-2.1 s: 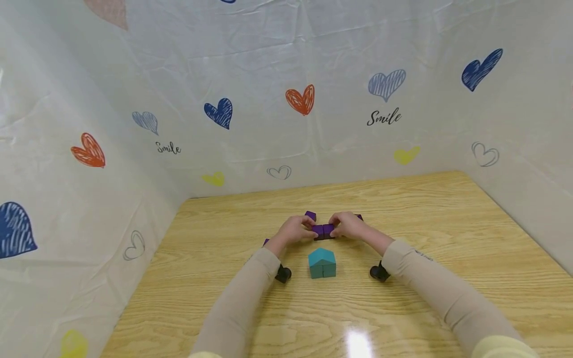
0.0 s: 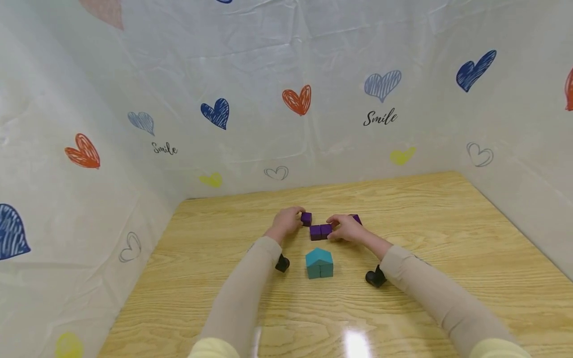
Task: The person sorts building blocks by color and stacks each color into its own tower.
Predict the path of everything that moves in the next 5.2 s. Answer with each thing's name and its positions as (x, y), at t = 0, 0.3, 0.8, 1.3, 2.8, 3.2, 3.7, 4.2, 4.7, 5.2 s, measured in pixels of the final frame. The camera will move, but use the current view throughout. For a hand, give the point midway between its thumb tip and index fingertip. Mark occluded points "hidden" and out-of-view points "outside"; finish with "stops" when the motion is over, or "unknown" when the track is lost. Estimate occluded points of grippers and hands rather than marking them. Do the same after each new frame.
purple cube block: (306, 219) (306, 218) (309, 212) (321, 221) (325, 224) stops
purple cube block: (264, 244) (264, 244) (264, 244) (264, 244) (264, 244) (264, 244) (264, 244) (267, 247) (270, 243) (286, 227)
left hand: (301, 218) (301, 220) (305, 216) (316, 223) (318, 224) (294, 217) (267, 236) (263, 250) (266, 247) (284, 231)

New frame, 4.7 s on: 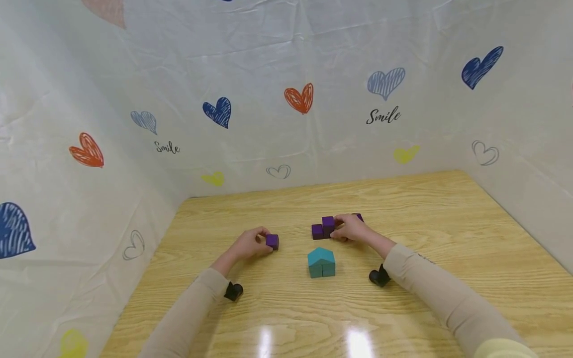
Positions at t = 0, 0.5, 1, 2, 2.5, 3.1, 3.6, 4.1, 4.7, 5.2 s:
purple cube block: (272, 242) (288, 226) (311, 221) (317, 224) stops
purple triangular block: (359, 217) (359, 217) (359, 217) (359, 217) (359, 217) (359, 217) (359, 217) (355, 221) (353, 221) (340, 210)
left hand: (268, 246) (286, 230) (309, 224) (313, 226) (312, 229) (312, 230) (310, 224) stops
right hand: (329, 231) (329, 231) (329, 230) (329, 231) (328, 231) (328, 232) (346, 211) (353, 217) (353, 221) (340, 209)

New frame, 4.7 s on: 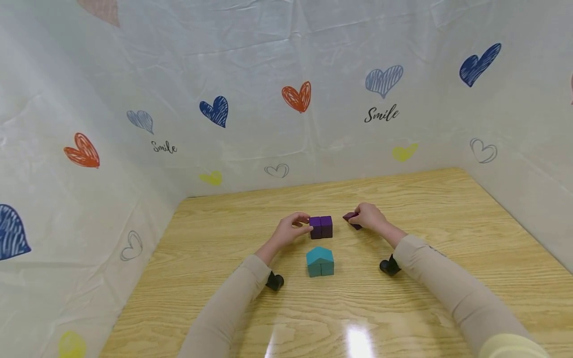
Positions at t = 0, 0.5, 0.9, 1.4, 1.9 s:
purple triangular block: (352, 220) (339, 209) (326, 215) (320, 218) (320, 218)
right hand: (351, 219) (339, 207) (324, 213) (319, 217) (318, 217)

